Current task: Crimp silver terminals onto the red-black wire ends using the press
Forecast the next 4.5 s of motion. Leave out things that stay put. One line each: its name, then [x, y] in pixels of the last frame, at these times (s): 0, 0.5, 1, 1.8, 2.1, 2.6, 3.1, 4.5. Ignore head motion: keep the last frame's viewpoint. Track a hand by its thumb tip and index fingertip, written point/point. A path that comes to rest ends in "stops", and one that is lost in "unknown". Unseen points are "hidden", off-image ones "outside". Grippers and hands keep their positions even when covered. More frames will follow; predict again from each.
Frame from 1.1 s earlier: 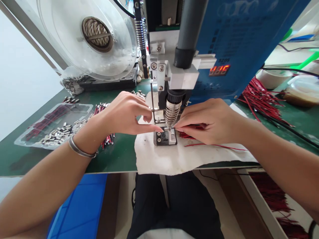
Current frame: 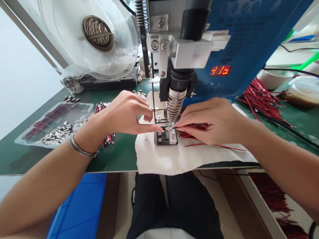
red-black wire with silver terminal: [176, 128] [200, 155] [108, 149] hidden hidden hidden hidden hidden
red-black wire: hidden hidden hidden hidden hidden hidden [193, 133] [180, 125]
silver terminal: hidden hidden hidden hidden hidden hidden [73, 112] [158, 132]
left hand: [162, 131]/[145, 126] [190, 171]/[175, 167] [118, 127]/[110, 149] [68, 117]/[63, 122] [72, 124]/[69, 124] [78, 121]/[78, 123] [75, 113]/[67, 116] [151, 135]/[157, 135]
right hand: [181, 125]/[179, 132] [193, 158]/[205, 169] [187, 147]/[199, 155] [197, 143]/[195, 144] [198, 143]/[199, 147] [201, 146]/[200, 147] [191, 137]/[195, 138] [181, 126]/[182, 131]

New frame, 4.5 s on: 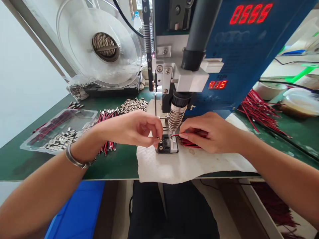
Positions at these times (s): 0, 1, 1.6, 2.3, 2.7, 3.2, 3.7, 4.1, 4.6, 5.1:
silver terminal: [159, 140] [164, 140] [163, 144] [161, 142] [165, 139] [168, 135] [170, 133] stops
left hand: [153, 143]/[159, 143] [163, 145]/[157, 147] [161, 144]/[161, 144] [160, 145]/[158, 142] [165, 142]/[160, 141] [166, 136]/[163, 137] [170, 135]/[165, 136] [168, 139]/[166, 138] [168, 138]/[164, 143] [169, 137]/[158, 146]

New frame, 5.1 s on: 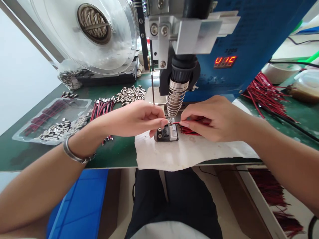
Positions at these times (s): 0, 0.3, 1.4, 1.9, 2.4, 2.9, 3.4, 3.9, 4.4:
left hand: [167, 125]/[156, 134] [168, 124]/[156, 134] [166, 125]/[163, 131] stops
right hand: [184, 123]/[186, 128] [183, 122]/[185, 128] [181, 122]/[185, 128] [179, 123]/[185, 127] [177, 121]/[181, 125] stops

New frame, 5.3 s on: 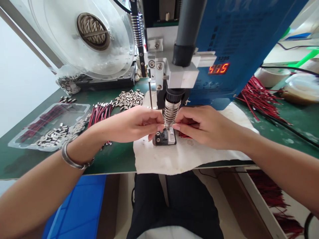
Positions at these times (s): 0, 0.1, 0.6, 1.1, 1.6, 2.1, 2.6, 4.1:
red-black wire: [175, 126] [175, 126] [175, 126] [175, 125] [183, 124] [180, 125] [177, 127] [177, 127]
left hand: [164, 128]/[159, 134] [164, 128]/[159, 134] [164, 128]/[159, 134] [163, 129]/[160, 135] [162, 130]/[159, 136] [166, 129]/[154, 141] [166, 128]/[155, 139] unknown
right hand: [174, 126]/[180, 130] [174, 126]/[180, 130] [174, 126]/[181, 131] [174, 126]/[181, 131] [174, 128]/[179, 130] [175, 128]/[178, 134] [178, 127]/[174, 136] [180, 126]/[177, 136]

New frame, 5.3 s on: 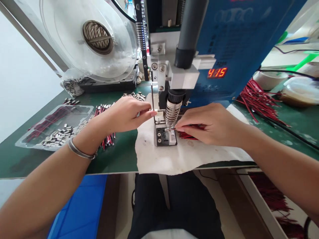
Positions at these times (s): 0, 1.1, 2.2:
red-black wire: [178, 128] [179, 128] [194, 135]
silver terminal: [167, 129] [168, 129] [169, 137]
left hand: [155, 112]/[137, 116] [155, 113]/[137, 117] [148, 117]/[140, 124]
right hand: [180, 127]/[180, 139] [181, 128]/[177, 136] [186, 134]/[181, 142]

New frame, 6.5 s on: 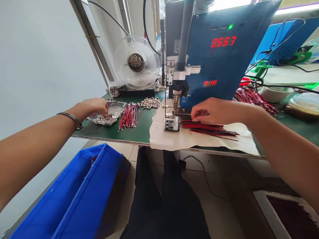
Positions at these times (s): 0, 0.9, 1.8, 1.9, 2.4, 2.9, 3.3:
silver terminal: hidden [157, 117] [166, 120] [164, 118] [166, 120] [166, 125] [164, 127]
right hand: [195, 119]/[196, 122] [192, 124]/[196, 125] [182, 117]/[180, 122] [182, 117]/[180, 121] [180, 118]/[182, 122] stops

